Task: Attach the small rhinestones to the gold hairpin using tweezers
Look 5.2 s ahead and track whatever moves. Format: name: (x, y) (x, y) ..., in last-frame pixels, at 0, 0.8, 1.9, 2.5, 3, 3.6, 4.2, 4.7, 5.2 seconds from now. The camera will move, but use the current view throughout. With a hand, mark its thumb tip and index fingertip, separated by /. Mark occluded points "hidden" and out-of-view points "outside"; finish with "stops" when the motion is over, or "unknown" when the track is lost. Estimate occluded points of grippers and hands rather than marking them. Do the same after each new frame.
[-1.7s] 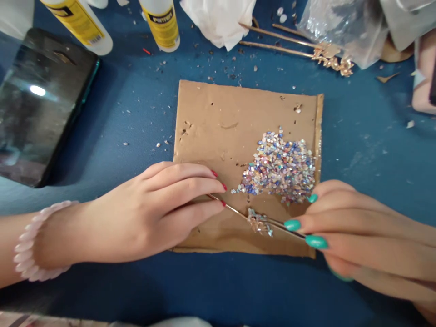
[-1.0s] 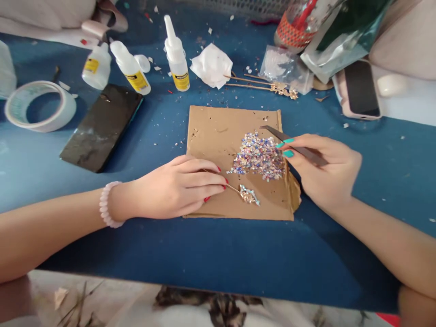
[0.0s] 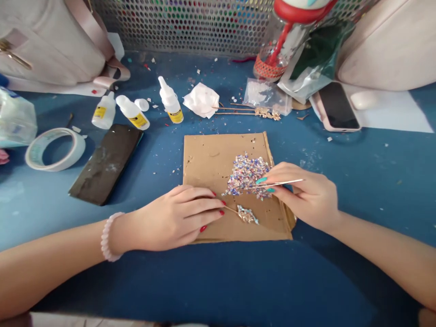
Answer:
metal tweezers: (278, 183) (283, 194) (286, 191) (286, 211) (284, 213) (285, 213) (285, 213) (288, 214) (290, 214)
right hand: (267, 184)/(261, 187) (271, 191)/(263, 193) (273, 189)/(267, 190) (274, 211)/(265, 211) (274, 210)/(266, 212) (273, 210)/(266, 212) (276, 221)/(262, 214) unknown

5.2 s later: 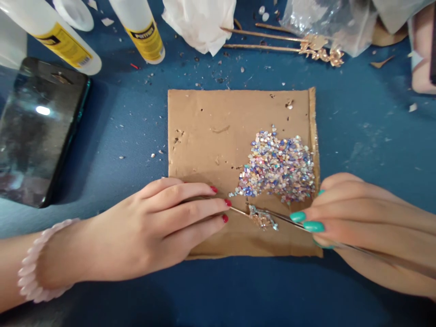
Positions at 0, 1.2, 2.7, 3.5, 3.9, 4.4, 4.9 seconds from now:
metal tweezers: (351, 247) (389, 216) (376, 188) (383, 160) (373, 185) (414, 163) (392, 133)
left hand: (200, 232)/(223, 222) (196, 231)/(221, 220) (192, 226)/(220, 220) (191, 227)/(220, 220) stops
right hand: (322, 243)/(307, 236) (330, 204)/(327, 212) (334, 182)/(330, 190) (336, 161)/(335, 161) (329, 180)/(331, 186) (346, 162)/(358, 156) (364, 135)/(351, 134)

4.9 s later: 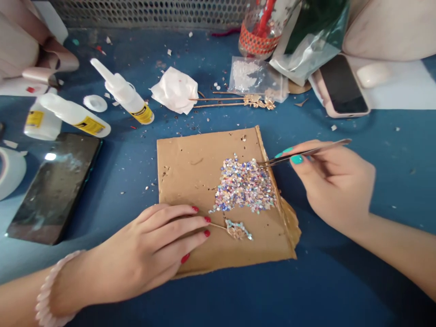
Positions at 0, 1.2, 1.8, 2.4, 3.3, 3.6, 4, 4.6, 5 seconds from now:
metal tweezers: (305, 153) (309, 164) (304, 173) (298, 178) (299, 184) (297, 184) (300, 177) (307, 161) (299, 163)
left hand: (183, 247)/(206, 234) (180, 249)/(205, 236) (176, 239)/(202, 234) (240, 187)/(243, 183) (236, 184)/(235, 186) (238, 184)/(236, 188) (234, 182)/(235, 185) (233, 182)/(235, 183) (231, 189)/(235, 193)
right hand: (293, 155)/(284, 155) (287, 167)/(281, 166) (283, 178)/(279, 177) (278, 184)/(271, 181) (276, 187)/(273, 187) (277, 188)/(273, 188) (277, 183)/(275, 183) (289, 164)/(285, 166) (283, 162)/(280, 167)

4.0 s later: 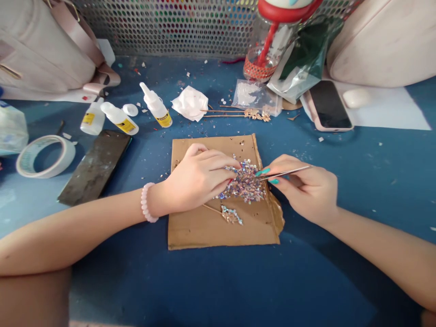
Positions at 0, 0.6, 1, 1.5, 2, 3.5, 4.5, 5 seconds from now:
metal tweezers: (282, 173) (289, 161) (283, 162) (283, 160) (286, 159) (292, 166) (275, 205) (276, 208)
left hand: (232, 175)/(233, 179) (230, 174)/(232, 177) (228, 179)/(231, 184) (227, 180)/(230, 184) (226, 179)/(230, 185) (228, 181)/(230, 185) (200, 204)/(206, 208) (198, 204)/(206, 208)
right hand: (266, 179)/(262, 175) (276, 164)/(272, 164) (272, 162)/(268, 165) (272, 161)/(268, 163) (273, 161)/(268, 162) (275, 170)/(270, 170) (263, 205)/(257, 209) (265, 205)/(253, 212)

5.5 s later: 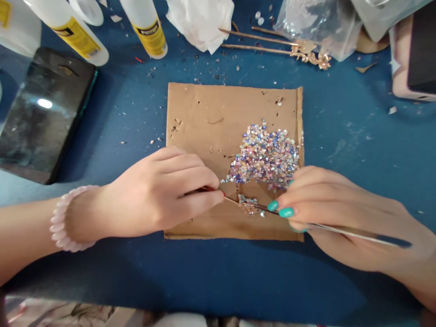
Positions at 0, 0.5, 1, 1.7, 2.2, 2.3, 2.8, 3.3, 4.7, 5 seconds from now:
metal tweezers: (327, 228) (322, 229) (326, 222) (332, 212) (308, 168) (307, 162) (317, 161) (329, 151) (323, 154) (324, 156)
left hand: (207, 190)/(218, 196) (204, 191)/(219, 199) (203, 191)/(220, 198) (209, 193)/(219, 197) (213, 198)/(220, 197) (211, 197)/(220, 195) (207, 201)/(224, 194) (207, 188)/(224, 175) stops

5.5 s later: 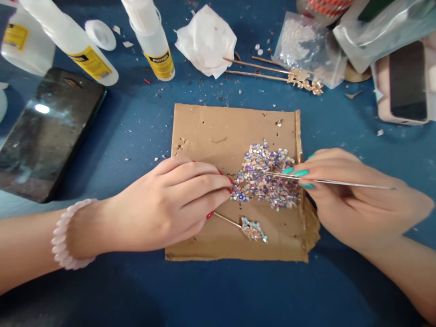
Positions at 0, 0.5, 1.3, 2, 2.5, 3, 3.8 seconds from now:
metal tweezers: (330, 182) (330, 183) (328, 219) (325, 225) (329, 231) (327, 244) (326, 243)
left hand: (211, 205)/(229, 192) (211, 205)/(229, 192) (211, 233)/(219, 221) (213, 224)/(214, 218) (212, 221)/(217, 217) (212, 222)/(216, 219) (216, 221)/(219, 221)
right hand: (296, 176)/(297, 180) (298, 176)/(295, 182) (297, 213)/(298, 223) (296, 218)/(290, 225) (298, 220)/(292, 229) (299, 233)/(291, 241) (297, 234)/(289, 241)

